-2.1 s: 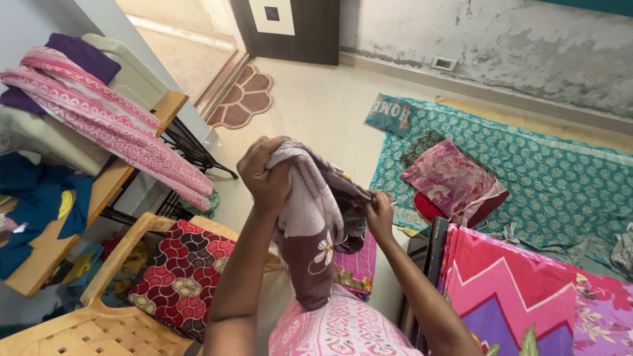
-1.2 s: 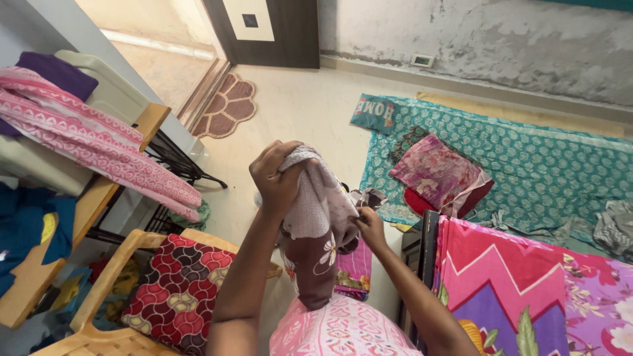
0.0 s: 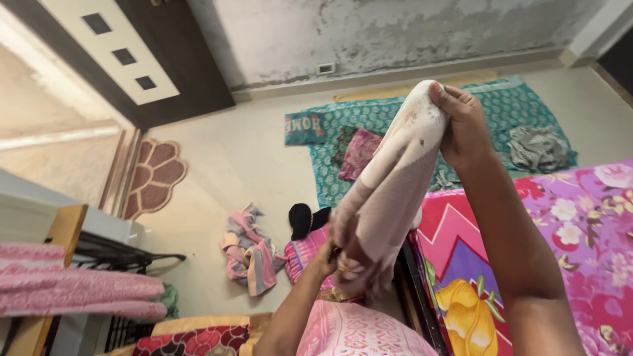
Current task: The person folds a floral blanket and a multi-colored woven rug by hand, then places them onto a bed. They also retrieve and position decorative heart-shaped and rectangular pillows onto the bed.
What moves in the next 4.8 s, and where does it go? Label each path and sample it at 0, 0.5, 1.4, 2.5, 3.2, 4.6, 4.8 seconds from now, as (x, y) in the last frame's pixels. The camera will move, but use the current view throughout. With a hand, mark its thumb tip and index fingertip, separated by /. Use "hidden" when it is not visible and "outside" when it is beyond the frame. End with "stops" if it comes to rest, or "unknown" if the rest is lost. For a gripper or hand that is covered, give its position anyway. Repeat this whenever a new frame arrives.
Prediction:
brown and grey floral patchwork blanket: (386, 198) (375, 191) (349, 143) (338, 165) (339, 185) (337, 149) (347, 146)
left hand: (346, 236)/(356, 237) (297, 200)/(322, 202) (238, 75)/(227, 71) (255, 106)/(250, 83) (255, 116)/(235, 100) (243, 76)/(234, 53) (255, 90)/(251, 59)
right hand: (436, 87)/(423, 92) (472, 80)/(459, 87) (504, 68)/(514, 52) (442, 125)/(467, 93) (437, 121)/(454, 104) (466, 81)/(469, 73) (468, 92)/(476, 70)

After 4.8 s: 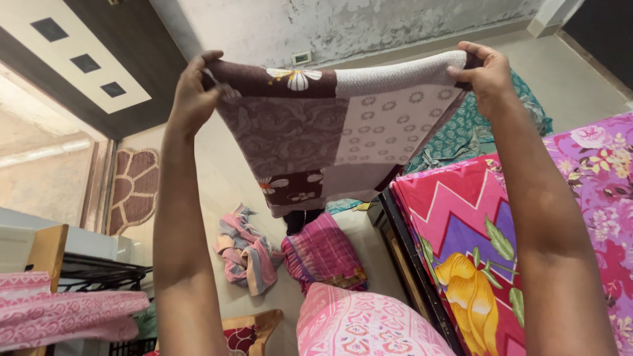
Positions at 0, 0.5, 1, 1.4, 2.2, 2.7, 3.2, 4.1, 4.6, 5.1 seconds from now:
brown and grey floral patchwork blanket: (334, 136) (380, 136) (553, 155) outside outside outside outside (568, 339) (592, 348) (569, 334)
left hand: (230, 86)/(222, 53) (260, 41)/(275, 12) outside outside outside outside (506, 254)/(517, 243) (454, 258)/(472, 253) (522, 253)/(540, 246) (571, 253)/(581, 231)
right hand: (451, 70)/(457, 46) (558, 76)/(572, 62) outside unknown

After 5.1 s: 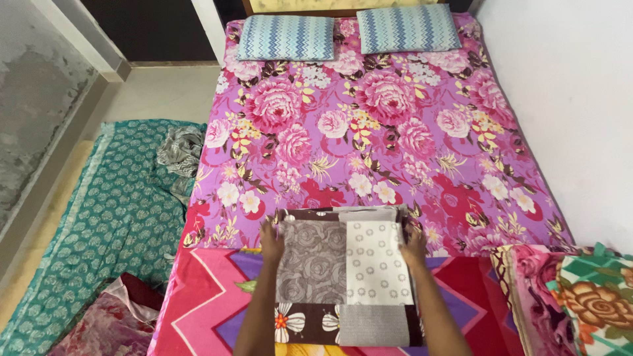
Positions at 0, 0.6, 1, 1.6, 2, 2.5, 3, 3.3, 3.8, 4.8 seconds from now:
brown and grey floral patchwork blanket: (345, 275) (348, 275) (348, 266) (356, 325) outside (337, 335) (334, 317) (335, 315) (338, 311) outside
left hand: (285, 230)/(269, 212) (291, 295)/(284, 294) (287, 280)/(288, 274) (256, 333)/(246, 320) outside (260, 316)/(263, 312) (276, 331)/(256, 332) (277, 320)/(267, 325) (277, 309)/(270, 313) (307, 334)/(299, 322)
right hand: (396, 238)/(401, 223) (399, 314)/(410, 315) (414, 289)/(406, 283) (458, 333)/(451, 316) outside (417, 307)/(414, 306) (394, 314)/(409, 320) (393, 315)/(397, 318) (395, 307)/(394, 310) outside

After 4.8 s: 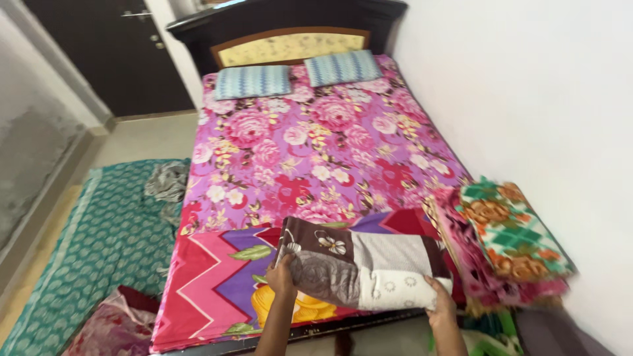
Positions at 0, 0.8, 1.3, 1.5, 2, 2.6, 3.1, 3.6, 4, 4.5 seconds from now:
brown and grey floral patchwork blanket: (358, 267) (513, 219) (545, 214) (543, 213) (533, 218) (529, 221) hidden hidden hidden hidden
left hand: (291, 255)/(284, 254) (433, 171)/(426, 165) (501, 190)/(480, 168) (487, 209)/(478, 189) (422, 219)/(415, 210) (326, 266)/(321, 260) outside outside outside outside
right hand: (426, 274)/(430, 274) (579, 286)/(577, 286) (540, 264)/(531, 272) (533, 264)/(526, 276) (528, 270)/(528, 301) (422, 250)/(418, 253) (336, 273)/(335, 274) (260, 313)/(261, 314) (250, 337)/(252, 339) outside

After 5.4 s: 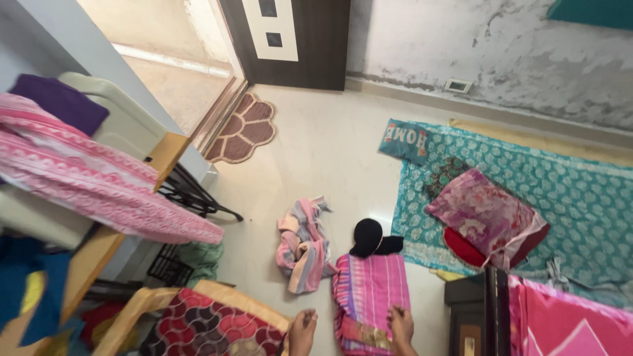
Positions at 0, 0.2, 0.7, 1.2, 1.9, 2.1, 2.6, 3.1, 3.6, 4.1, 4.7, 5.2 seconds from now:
pink striped cloth with red border: (371, 300) (371, 300) (371, 300) (360, 279) (364, 295) (362, 303) (365, 282) (368, 304) (388, 317) (409, 320) (411, 310) (401, 309)
left hand: (318, 308)/(315, 303) (321, 310)/(318, 305) (310, 303)/(309, 297) (308, 297)/(307, 290) (321, 301)/(320, 296) (335, 307)/(334, 303) (378, 300)/(342, 268) (405, 271)/(409, 259) (466, 297)/(462, 284) (412, 309)/(419, 292) (412, 254)/(403, 235) (427, 252)/(432, 243)
right hand: (389, 301)/(392, 298) (374, 302)/(380, 297) (335, 313)/(339, 298) (320, 302)/(318, 282) (369, 293)/(370, 289) (389, 282)/(389, 275) (436, 292)/(443, 283) (448, 290)/(444, 269) (455, 294)/(458, 277) (513, 296)/(497, 305) (540, 318)/(522, 323) (489, 293)/(484, 287)

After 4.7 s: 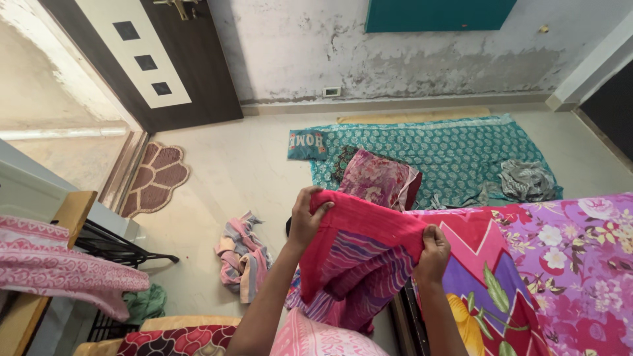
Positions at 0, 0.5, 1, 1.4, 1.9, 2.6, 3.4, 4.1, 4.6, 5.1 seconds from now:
pink striped cloth with red border: (354, 259) (343, 258) (341, 259) (377, 258) (366, 252) (353, 256) (334, 247) (352, 245) (322, 254) (336, 248)
left hand: (331, 203)/(319, 190) (341, 199)/(342, 190) (364, 210)/(360, 193) (355, 258)/(358, 250) (357, 199)/(363, 187) (354, 237)/(352, 232) (368, 212)/(370, 201) (318, 223)/(327, 213) (354, 211)/(360, 200) (320, 214)/(325, 206)
right hand: (432, 224)/(422, 233) (389, 214)/(387, 212) (372, 212)/(368, 211) (478, 192)/(479, 188) (449, 208)/(455, 207) (393, 220)/(395, 212) (353, 224)/(374, 193) (402, 204)/(414, 200) (345, 222)/(359, 187) (372, 202)/(373, 201)

